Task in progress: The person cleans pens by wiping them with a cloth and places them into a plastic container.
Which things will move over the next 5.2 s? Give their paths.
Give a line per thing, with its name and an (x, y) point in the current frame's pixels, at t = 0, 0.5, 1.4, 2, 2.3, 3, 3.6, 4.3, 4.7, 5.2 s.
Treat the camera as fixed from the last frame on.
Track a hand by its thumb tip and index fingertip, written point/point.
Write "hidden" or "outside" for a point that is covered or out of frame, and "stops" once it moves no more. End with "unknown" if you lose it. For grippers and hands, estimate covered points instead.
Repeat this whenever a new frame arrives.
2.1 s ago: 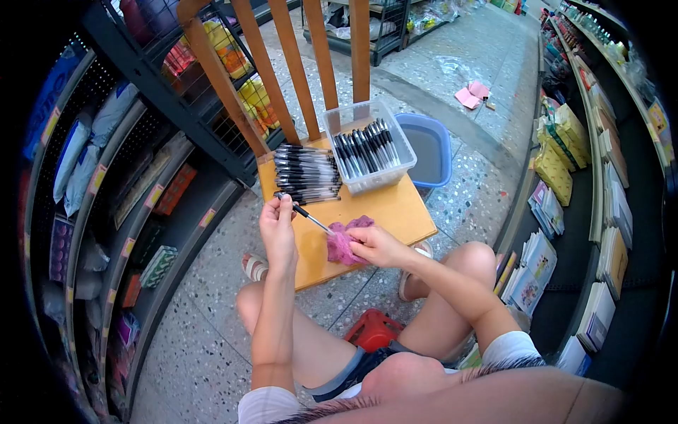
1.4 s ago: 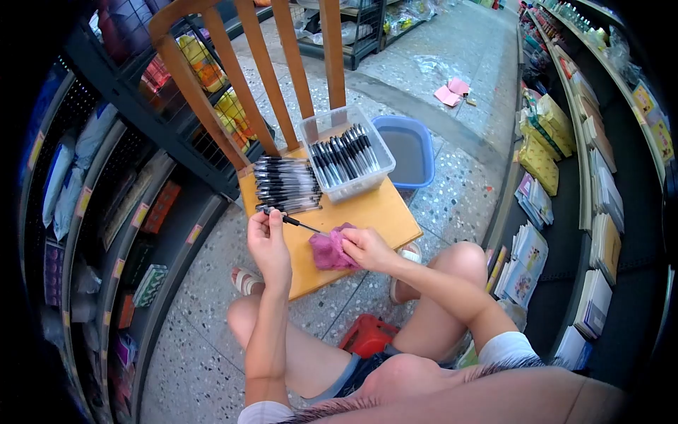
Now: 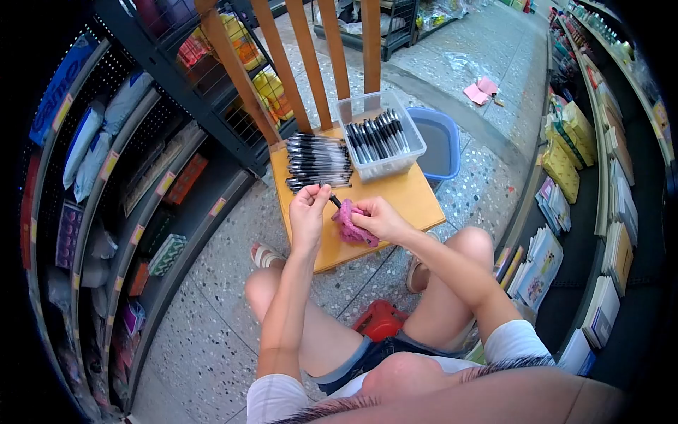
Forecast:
pink cloth: (354, 225) (356, 226) (363, 225) (362, 227) (362, 227) (362, 227) (362, 227) (362, 227) (362, 227) (371, 218)
clear pen with black cap: (337, 204) (322, 199) (327, 200) (342, 179) (359, 137) (385, 131) (383, 134) hidden hidden hidden
left hand: (325, 187)/(325, 188) (306, 182)/(309, 183) (301, 175)/(303, 177) (318, 160)/(322, 159) (338, 115)/(335, 113) (378, 111)/(373, 110) (379, 115)/(375, 120) (320, 118)/(320, 116) (318, 200)/(321, 187) (325, 198)/(322, 190)
right hand: (348, 215)/(343, 221) (358, 228)/(352, 229) (377, 218)/(366, 212) (377, 202)/(373, 190) (392, 175)/(390, 163) (400, 158)/(405, 148) (401, 160)/(405, 148) (385, 167)/(389, 158) (356, 210)/(357, 201) (379, 204)/(382, 204)

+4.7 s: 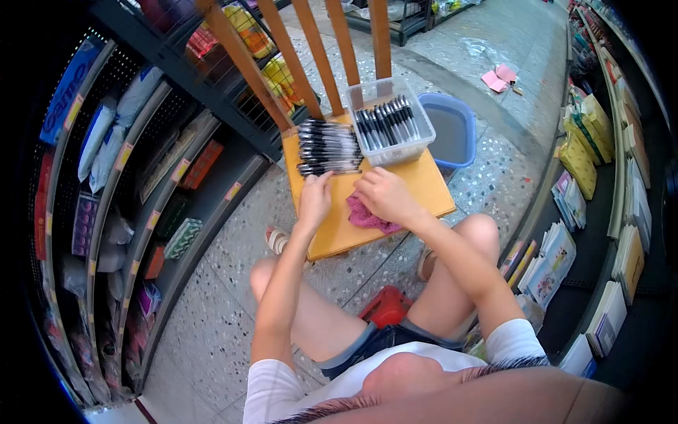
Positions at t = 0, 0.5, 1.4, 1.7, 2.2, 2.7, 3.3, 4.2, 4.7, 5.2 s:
pink cloth: (369, 216) (380, 205) (381, 208) (366, 196) (364, 197) (364, 199) (365, 198) (366, 194) (368, 194) (367, 188)
clear pen with black cap: (328, 173) (329, 175) (317, 211) (341, 203) (348, 204) (340, 206) (341, 204) (346, 197) (352, 200) (353, 205)
left hand: (327, 186)/(330, 173) (334, 185)/(331, 176) (317, 216)/(312, 205) (341, 209)/(337, 198) (352, 209)/(344, 204) (345, 206)/(337, 206) (346, 204)/(341, 200) (349, 202)/(343, 198) (355, 204)/(354, 201) (354, 205)/(357, 202)
right hand: (362, 197)/(363, 188) (386, 191)/(390, 191) (380, 188)/(372, 180) (358, 175)/(350, 169) (361, 171)/(354, 178) (357, 176)/(348, 177) (359, 179)/(353, 174) (365, 169)/(354, 171) (363, 172)/(355, 174) (365, 168)/(354, 168)

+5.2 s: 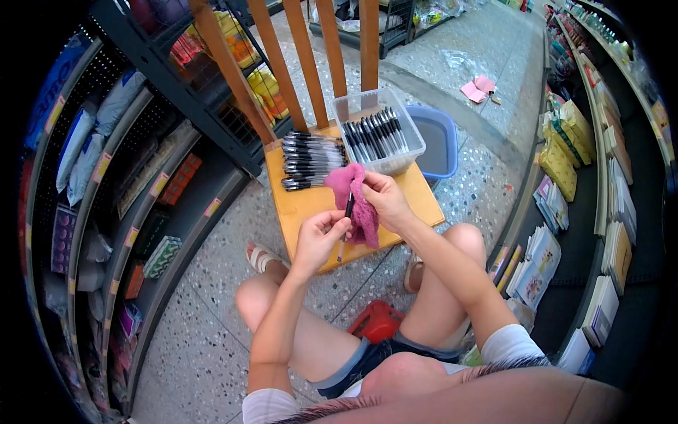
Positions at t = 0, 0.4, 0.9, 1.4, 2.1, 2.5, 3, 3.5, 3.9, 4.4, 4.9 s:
pink cloth: (357, 202) (360, 205) (362, 201) (356, 204) (357, 205) (354, 212) (352, 213) (354, 210) (346, 223) (339, 231) (340, 235)
clear pen with black cap: (346, 220) (348, 219) (354, 210) (350, 209) (354, 201) (351, 194) (346, 194) (350, 198) (342, 214) (324, 220) (313, 216)
left hand: (347, 220)/(349, 217) (346, 222)/(351, 220) (350, 229)/(351, 222) (348, 229)/(350, 222) (352, 223)/(354, 217) (351, 222)/(350, 216) (349, 223)/(344, 219) (349, 223)/(341, 222) (325, 207)/(325, 210) (307, 199)/(319, 201) (293, 196)/(301, 196)
right hand: (358, 181)/(347, 181) (362, 177)/(350, 177) (368, 170)/(355, 176) (357, 182)/(347, 182) (359, 178)/(347, 179) (357, 188)/(344, 189) (349, 199)/(340, 198) (352, 194)/(342, 190) (341, 209)/(334, 217) (329, 226)/(325, 235) (333, 234)/(328, 240)

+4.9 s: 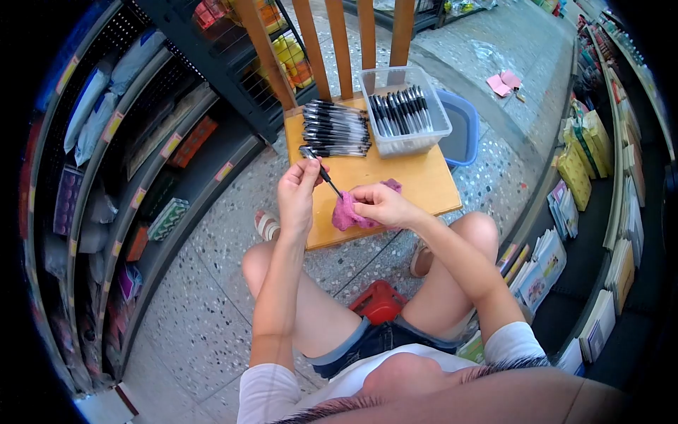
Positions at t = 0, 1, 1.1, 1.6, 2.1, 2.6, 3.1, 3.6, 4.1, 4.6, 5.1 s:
clear pen with black cap: (332, 184) (315, 178) (314, 177) (314, 171) (318, 175) (318, 172) (345, 166) (422, 96) (427, 106) (427, 112) (427, 112)
left hand: (313, 161)/(321, 162) (293, 158)/(299, 158) (291, 157)/(296, 159) (289, 157)/(297, 153) (293, 157)/(301, 153) (289, 154)/(295, 147) (320, 150)/(322, 142) (398, 69)/(400, 68) (411, 82)/(407, 81) stops
right hand: (350, 205)/(344, 211) (347, 207)/(341, 213) (349, 208)/(346, 209) (354, 195)/(357, 199) (354, 202)/(347, 209) (368, 201)/(363, 196) (381, 189)/(377, 175) (445, 130)/(443, 120) (446, 126)/(446, 123) (443, 125)/(442, 126) (441, 126)/(440, 125)

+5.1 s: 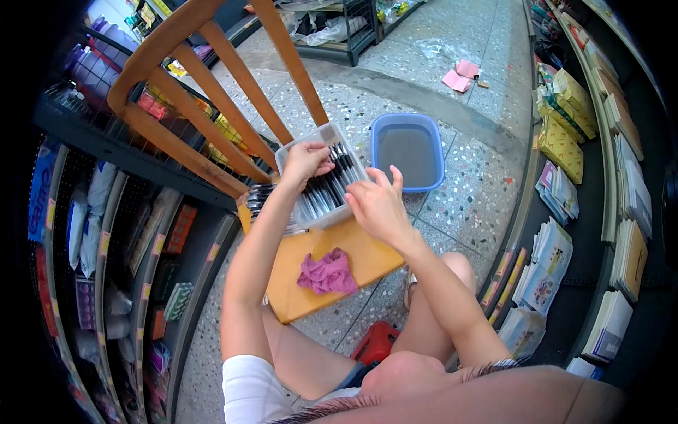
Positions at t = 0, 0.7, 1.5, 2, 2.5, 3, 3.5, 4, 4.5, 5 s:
pink cloth: (327, 272) (327, 272) (327, 272) (327, 269) (323, 259) (320, 261) (329, 255) (328, 258) (326, 262) (327, 252)
clear pen with black cap: hidden (280, 236) (278, 248) (286, 260) (298, 271) (303, 260) (315, 257) (314, 263) (308, 267) (312, 254)
left hand: (328, 149)/(325, 145) (257, 252)/(259, 246) (252, 254)/(259, 248) (259, 269)/(263, 259) (283, 278)/(280, 271) (304, 272)/(303, 268) (303, 272)/(299, 268) (303, 274)/(297, 269) (297, 273)/(290, 269) (298, 271)/(295, 260)
right hand: (352, 196)/(354, 193) (286, 253)/(281, 246) (284, 271)/(284, 264) (306, 288)/(306, 278) (303, 250)/(296, 251) (296, 263)/(292, 249) (304, 248)/(301, 239) (303, 253)/(299, 250) (301, 259)/(297, 253) (306, 242)/(298, 240)

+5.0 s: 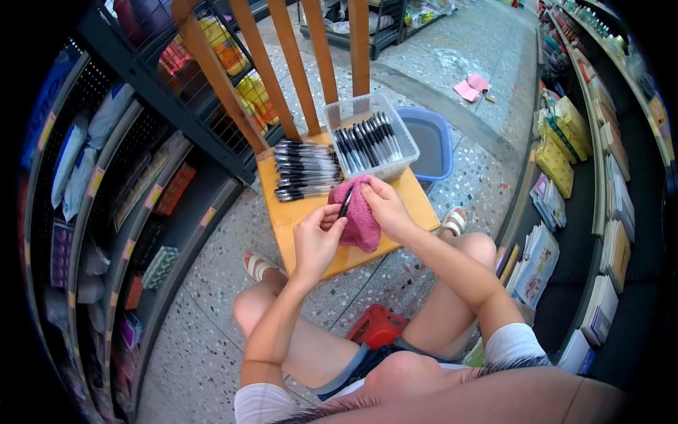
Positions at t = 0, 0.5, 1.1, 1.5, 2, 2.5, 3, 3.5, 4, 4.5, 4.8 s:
pink cloth: (358, 213) (356, 209) (356, 212) (351, 209) (359, 201) (354, 210) (346, 224) (346, 224) (340, 226) (338, 232) (337, 234)
clear pen with black cap: (342, 213) (348, 222) (350, 224) (343, 219) (350, 207) (347, 201) (346, 223) (345, 221) (337, 222) (321, 211) (316, 212)
left hand: (343, 219)/(339, 208) (352, 228)/(347, 226) (354, 227)/(348, 226) (349, 222)/(348, 220) (354, 220)/(352, 218) (350, 214)/(350, 216) (326, 191)/(334, 183) (330, 195)/(335, 190) (321, 191)/(321, 189) (306, 189)/(310, 185) (297, 190)/(301, 186)
right hand: (359, 188)/(349, 186) (358, 183)/(347, 191) (354, 185)/(351, 187) (349, 192)/(339, 186) (366, 175)/(352, 175) (353, 192)/(340, 191) (343, 199)/(331, 212) (343, 201)/(331, 210) (333, 211)/(327, 217) (329, 218)/(325, 228) (327, 224)/(327, 234)

